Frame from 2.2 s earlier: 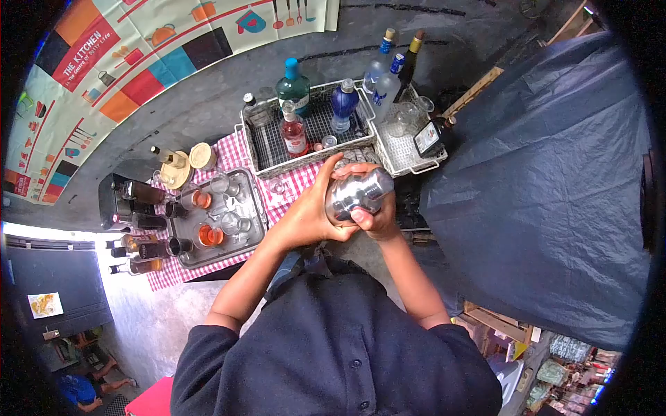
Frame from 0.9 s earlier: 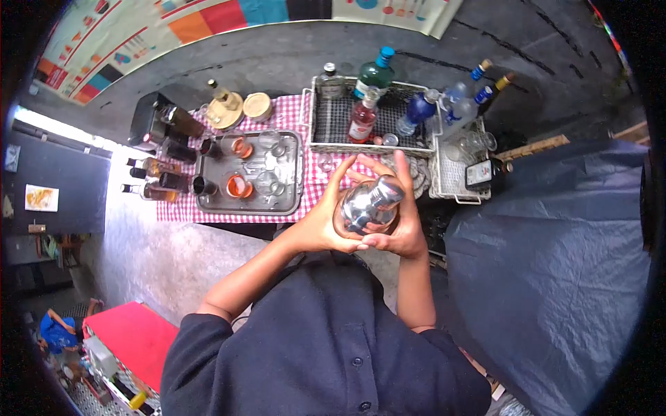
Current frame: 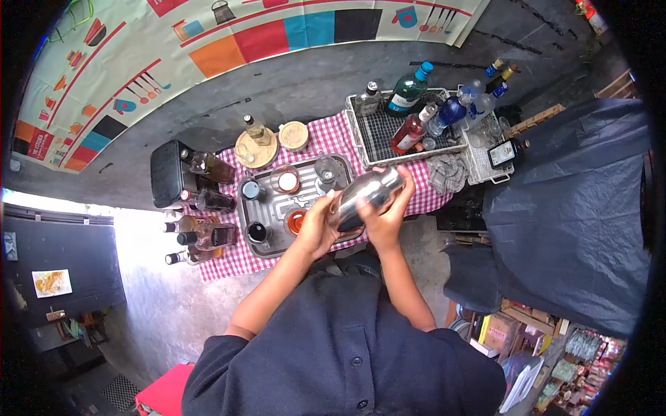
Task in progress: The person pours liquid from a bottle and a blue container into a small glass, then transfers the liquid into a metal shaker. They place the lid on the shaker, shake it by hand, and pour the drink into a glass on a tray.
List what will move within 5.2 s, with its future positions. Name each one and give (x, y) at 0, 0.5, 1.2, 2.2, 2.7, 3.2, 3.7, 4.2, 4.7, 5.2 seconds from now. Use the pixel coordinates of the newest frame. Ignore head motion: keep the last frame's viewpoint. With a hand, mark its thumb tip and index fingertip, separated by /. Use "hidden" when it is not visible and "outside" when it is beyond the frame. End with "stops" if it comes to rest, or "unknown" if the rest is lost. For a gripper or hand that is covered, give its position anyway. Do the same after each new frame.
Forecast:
steel cocktail shaker: (363, 199) (339, 207) (319, 226) (335, 221) (298, 231) (335, 217) (297, 226) (317, 207) (330, 210) (268, 234)
small steel shaker cap: (393, 178) (371, 186) (327, 220) (363, 200) (305, 223) (301, 222) (298, 220) (341, 184) (303, 206) (262, 229)
left hand: (331, 191)/(350, 191) (309, 202)/(327, 202) (313, 206)/(332, 208) (309, 219)/(325, 219) (288, 208)/(309, 208) (312, 222)/(325, 228) (292, 206)/(312, 204) (293, 211)/(305, 213) (302, 216)/(319, 218) (276, 213)/(294, 205)
right hand: (357, 200)/(398, 167) (339, 204)/(377, 178) (297, 240)/(324, 216) (344, 212)/(364, 195) (276, 249)/(293, 220) (357, 200)/(351, 198) (278, 243)/(287, 220) (326, 194)/(344, 176) (352, 192)/(350, 184) (254, 253)/(244, 234)

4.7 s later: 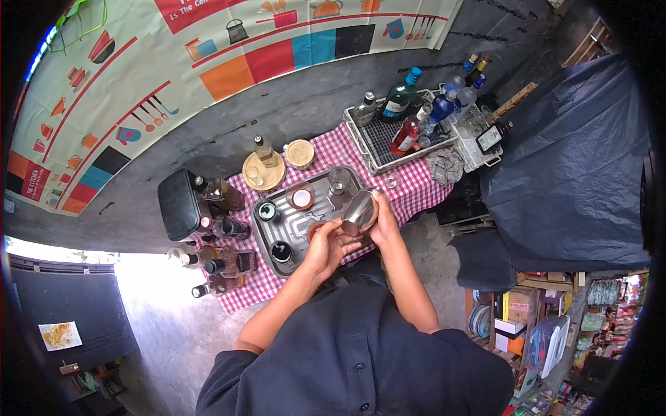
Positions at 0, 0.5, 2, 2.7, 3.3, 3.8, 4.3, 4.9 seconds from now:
steel cocktail shaker: (359, 212) (310, 242) (340, 243) (369, 195) (424, 182) (438, 172) (413, 195) (376, 192)
small steel shaker cap: (338, 210) (304, 238) (335, 237) (395, 174) (448, 154) (461, 146) (442, 166) (441, 175)
left hand: (338, 221)/(351, 220) (308, 224)/(325, 213) (354, 268)/(345, 217) (377, 216)/(349, 183) (428, 210)/(399, 167) (440, 203)/(419, 159) (407, 236)/(402, 181) (389, 225)/(376, 181)
right hand: (374, 192)/(369, 187) (305, 261)/(301, 239) (337, 271)/(332, 225) (394, 198)/(396, 169) (453, 177)/(444, 150) (468, 169)/(452, 142) (447, 174)/(435, 160) (436, 185)/(439, 163)

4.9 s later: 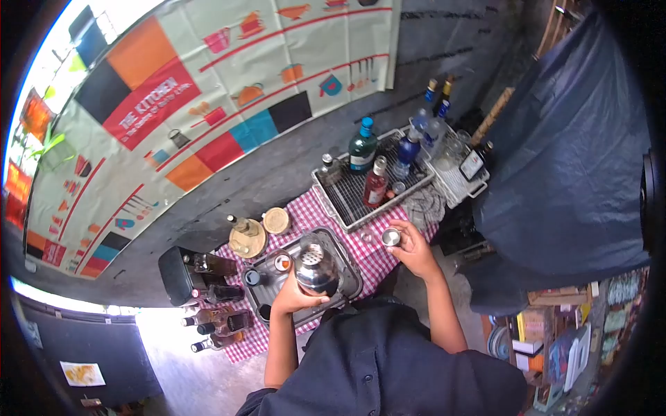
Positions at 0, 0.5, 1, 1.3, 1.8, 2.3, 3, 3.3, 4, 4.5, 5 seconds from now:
steel cocktail shaker: (316, 270) (338, 260) (338, 283) (335, 281) (342, 267) (346, 262) (341, 260) (342, 259) (372, 247) (317, 260) (291, 259)
small steel shaker cap: (391, 238) (398, 234) (387, 266) (379, 267) (387, 246) (387, 223) (385, 218) stops
left hand: (328, 301)/(319, 258) (358, 280)/(345, 265) (366, 294)/(339, 283) (364, 292)/(341, 281) (370, 278)/(345, 262) (374, 272)/(349, 258) (370, 270)/(344, 257) (371, 269)/(346, 256) (388, 264)/(361, 237) (321, 291)/(297, 259) (273, 270)/(265, 248)
right hand: (387, 250)/(390, 225) (398, 239)/(395, 227) (388, 261)/(386, 259) (376, 267)/(373, 266) (384, 248)/(386, 244) (384, 229)/(383, 215) (384, 228)/(384, 214) (391, 231)/(391, 216) (391, 274)/(368, 225) (314, 282)/(312, 244) (295, 278)/(291, 245)

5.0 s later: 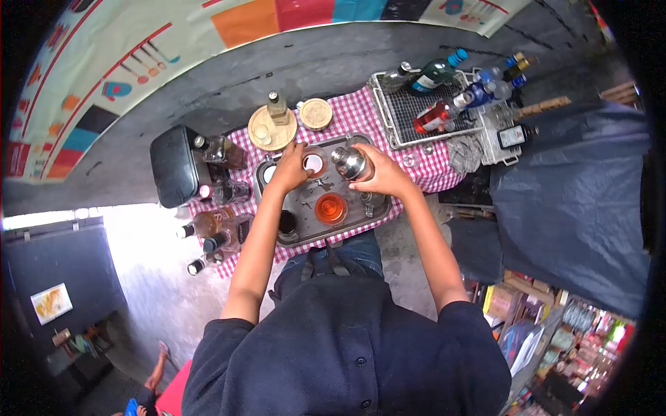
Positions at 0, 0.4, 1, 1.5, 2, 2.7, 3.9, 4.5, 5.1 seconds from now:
steel cocktail shaker: (353, 163) (347, 168) (345, 168) (342, 168) (340, 166) (339, 167) (339, 160) stops
left hand: (310, 172)/(305, 143) (311, 152)/(312, 140) (307, 145)/(311, 144) (310, 150)/(313, 147) (310, 149)/(313, 147) (311, 148)/(313, 146) (283, 187)/(273, 165) (267, 234)/(265, 226) (269, 245)/(267, 243)
right hand: (353, 188)/(355, 147) (346, 191)/(352, 152) (345, 189)/(351, 153) (344, 188)/(349, 152) (341, 186)/(346, 150) (341, 187)/(345, 151) (344, 181)/(340, 143) stops

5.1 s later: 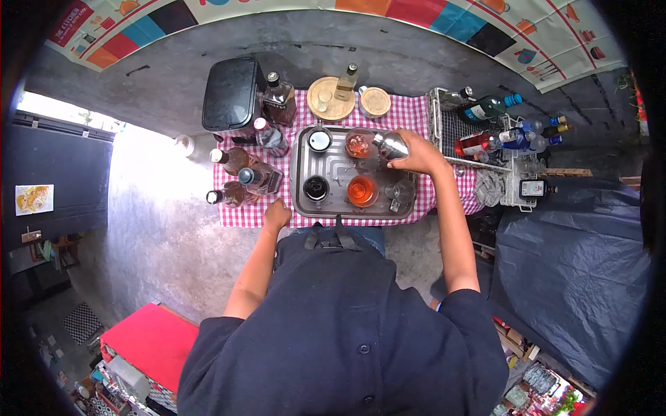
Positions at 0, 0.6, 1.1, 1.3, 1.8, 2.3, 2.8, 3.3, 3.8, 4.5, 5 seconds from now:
steel cocktail shaker: (391, 146) (392, 147) (403, 140) (410, 137) (415, 133) (405, 139) (389, 147) (383, 148) (383, 145) (385, 148) (389, 147)
right hand: (393, 165)/(395, 134) (393, 166)/(397, 134) (406, 161)/(410, 125) (412, 159)/(415, 120) (418, 156)/(421, 114) (408, 160)/(411, 127) (390, 166)/(396, 134) (384, 166)/(389, 137) (384, 165)/(389, 136) (386, 167)/(392, 136) (390, 167)/(396, 133)

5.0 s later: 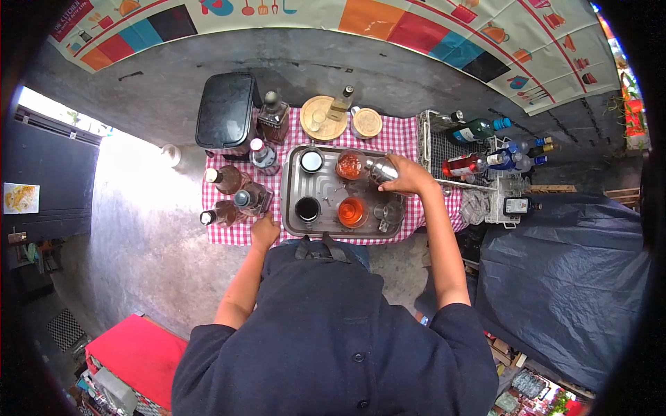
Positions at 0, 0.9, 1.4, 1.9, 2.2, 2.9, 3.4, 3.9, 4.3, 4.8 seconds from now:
steel cocktail shaker: (382, 171) (382, 181) (379, 186) (379, 184) (379, 183) (379, 181) (380, 178) (381, 176) stops
left hand: (276, 222)/(271, 216) (276, 222)/(270, 216) (277, 224)/(272, 219) (279, 225)/(276, 219) (278, 233)/(277, 219) (281, 245)/(276, 221) (284, 235)/(275, 220) (282, 234)/(274, 219) stops
right hand: (383, 190)/(388, 157) (379, 187)/(380, 164) (381, 193)/(378, 170) (381, 188)/(380, 169) (382, 188)/(382, 168) (383, 186)/(381, 166) (383, 181)/(383, 163) (383, 180)/(384, 163) stops

